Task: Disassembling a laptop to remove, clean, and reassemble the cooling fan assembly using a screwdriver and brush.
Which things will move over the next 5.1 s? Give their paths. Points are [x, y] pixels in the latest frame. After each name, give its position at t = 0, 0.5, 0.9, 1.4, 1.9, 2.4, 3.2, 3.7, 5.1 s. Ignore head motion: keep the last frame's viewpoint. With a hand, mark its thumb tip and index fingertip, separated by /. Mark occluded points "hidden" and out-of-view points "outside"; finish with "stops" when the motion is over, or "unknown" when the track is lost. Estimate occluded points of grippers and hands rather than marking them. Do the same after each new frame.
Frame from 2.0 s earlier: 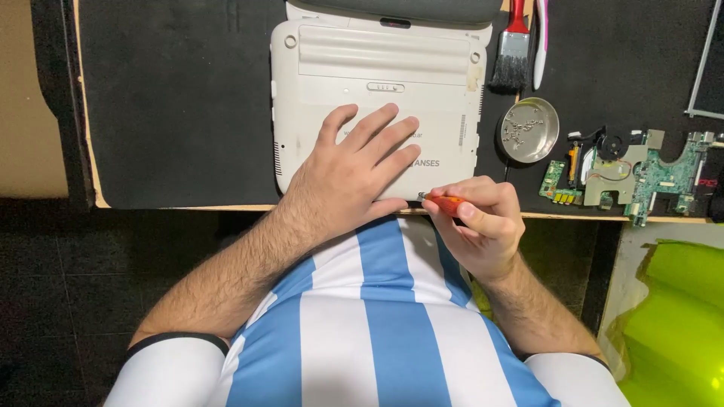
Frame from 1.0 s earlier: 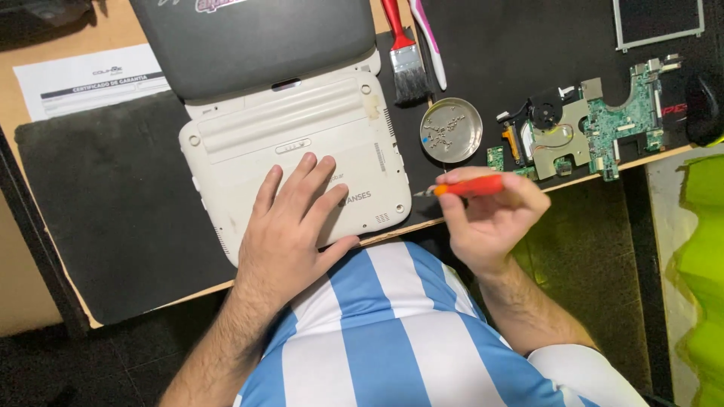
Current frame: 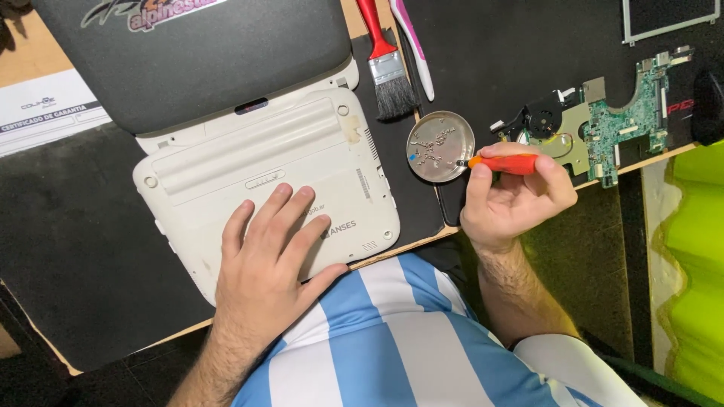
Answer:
orange-red screwdriver: [498, 164] [508, 152] [503, 152] [490, 151] [481, 141] [507, 155] [345, 255] [342, 260] [268, 320]
white laptop: [267, 198] [267, 198] [267, 198] [267, 198] [267, 198] [267, 198] [267, 198] [267, 198] [287, 193]
left hand: [346, 264]/[324, 220] [346, 262]/[323, 220] [346, 262]/[323, 220] [346, 263]/[322, 219] [346, 263]/[323, 220] [345, 263]/[323, 222] [299, 267]/[285, 262] [298, 264]/[289, 268] [279, 303]/[240, 281]
right hand: [486, 162]/[539, 161] [495, 150]/[547, 160] [492, 150]/[540, 161] [482, 150]/[529, 169] [474, 144]/[514, 159] [496, 151]/[554, 162] [350, 263]/[395, 252] [341, 265]/[387, 255] [282, 305]/[278, 337]

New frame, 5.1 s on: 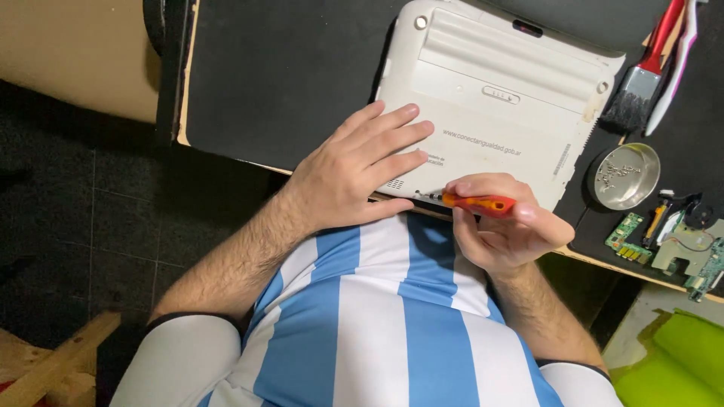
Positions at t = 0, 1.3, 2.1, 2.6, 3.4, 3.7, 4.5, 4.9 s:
orange-red screwdriver: [468, 202] [453, 206] [433, 202] stops
right hand: [460, 202]/[521, 215] [448, 200]/[484, 223] [439, 202]/[442, 212] [429, 202]/[453, 213] [441, 207]/[445, 209] [439, 205]/[445, 209] [429, 202]/[455, 209] [433, 202]/[446, 212]

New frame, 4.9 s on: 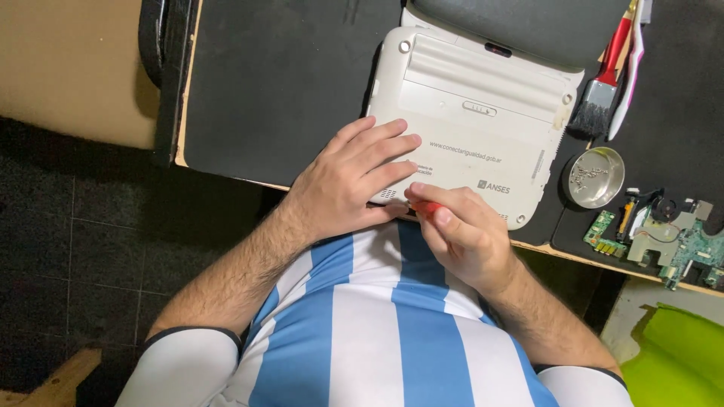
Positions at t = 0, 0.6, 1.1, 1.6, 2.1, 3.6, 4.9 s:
orange-red screwdriver: [425, 208] [429, 211] [431, 209] [427, 211] [429, 212] [430, 216] [562, 194]
left hand: [413, 202]/[412, 170] [411, 202]/[411, 170] [407, 203]/[410, 171] [413, 204]/[409, 171] [408, 202]/[409, 172] [406, 202]/[411, 171] [424, 149]/[425, 146]
right hand: [424, 209]/[439, 214] [421, 212]/[446, 219] [421, 212]/[449, 217] [419, 214]/[439, 220] [419, 214]/[440, 224] [419, 212]/[438, 223] [557, 201]/[566, 199]

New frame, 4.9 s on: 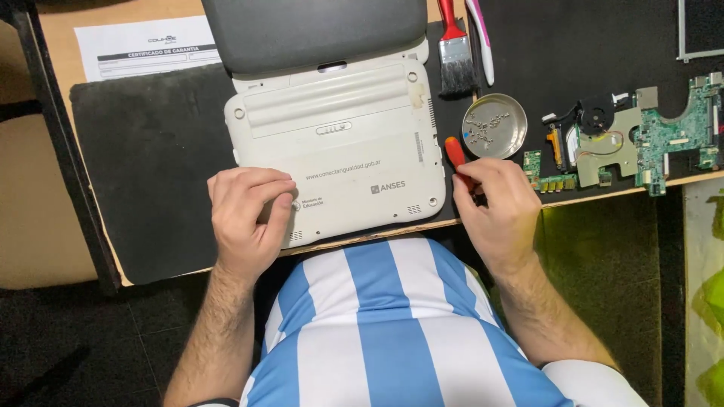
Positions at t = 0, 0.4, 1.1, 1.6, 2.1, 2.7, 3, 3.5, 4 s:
white laptop: [336, 153] [336, 153] [333, 151] [342, 150] [330, 166] [324, 164] stops
left hand: [291, 190]/[295, 185] [298, 196]/[290, 207] [239, 165]/[232, 150] [279, 137]/[240, 86] [244, 128]/[233, 106] [231, 123]/[231, 107] [217, 120]/[227, 107] [192, 119]/[212, 107] [195, 116]/[209, 113]
right hand: [462, 169]/[462, 166] [453, 192]/[463, 197] [426, 197]/[409, 204] [337, 183]/[338, 121] [325, 204]/[322, 143] [313, 204]/[310, 142] [306, 205]/[307, 149] [310, 205]/[309, 149] [359, 168]/[367, 171]

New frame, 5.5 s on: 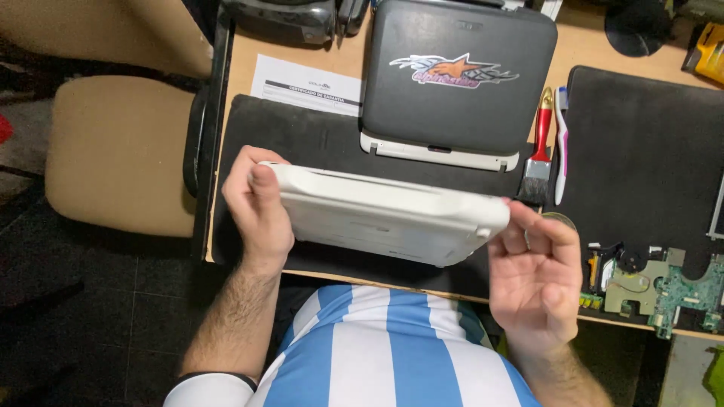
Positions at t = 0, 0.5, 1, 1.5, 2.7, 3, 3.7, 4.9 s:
white laptop: [382, 213] [319, 237] [283, 186] [284, 137] [287, 136] [285, 156] stops
metal heatsink plate: [632, 288] [632, 288] [632, 288] [632, 288] [632, 288] [632, 288] [632, 288] [658, 280]
left hand: [258, 170]/[286, 173] [165, 142]/[235, 150] [163, 170]/[213, 136] [263, 231]/[210, 162] [297, 233]/[249, 183] [390, 264]/[383, 252] [521, 279]/[487, 279] [539, 289]/[517, 253]
right hand: [543, 292]/[539, 228] [367, 211]/[361, 177] [331, 166]/[320, 156] [314, 122]/[309, 114] [361, 215]/[358, 183] [436, 280]/[452, 297] [643, 319]/[688, 330] [648, 293]/[720, 308]

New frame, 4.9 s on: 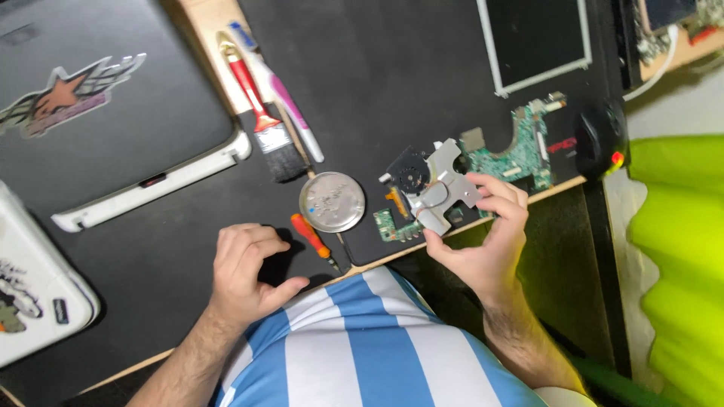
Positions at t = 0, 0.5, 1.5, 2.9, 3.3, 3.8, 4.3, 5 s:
orange-red screwdriver: [315, 241] [315, 241] [315, 241] [225, 267] [228, 275] [228, 277] [230, 282] [232, 258]
black cooling fan: [408, 174] [213, 271] [196, 294] [207, 301] [205, 304] [202, 305] [203, 303] [182, 316]
metal heatsink plate: [441, 189] [251, 255] [217, 272] [218, 283] [214, 282] [209, 284] [207, 284] [195, 293]
left hand: [310, 282]/[287, 248] [171, 331]/[165, 309] [215, 305]/[177, 281] [216, 309]/[184, 292] [209, 308]/[185, 293] [204, 309]/[182, 293] [205, 309]/[180, 295] [185, 323]/[160, 307]
right hand: [421, 220]/[479, 206] [260, 292]/[266, 262] [246, 300]/[208, 277] [210, 278]/[215, 264] [214, 286]/[218, 275] [214, 287]/[218, 278] [215, 290]/[215, 285] [214, 276]/[221, 248]

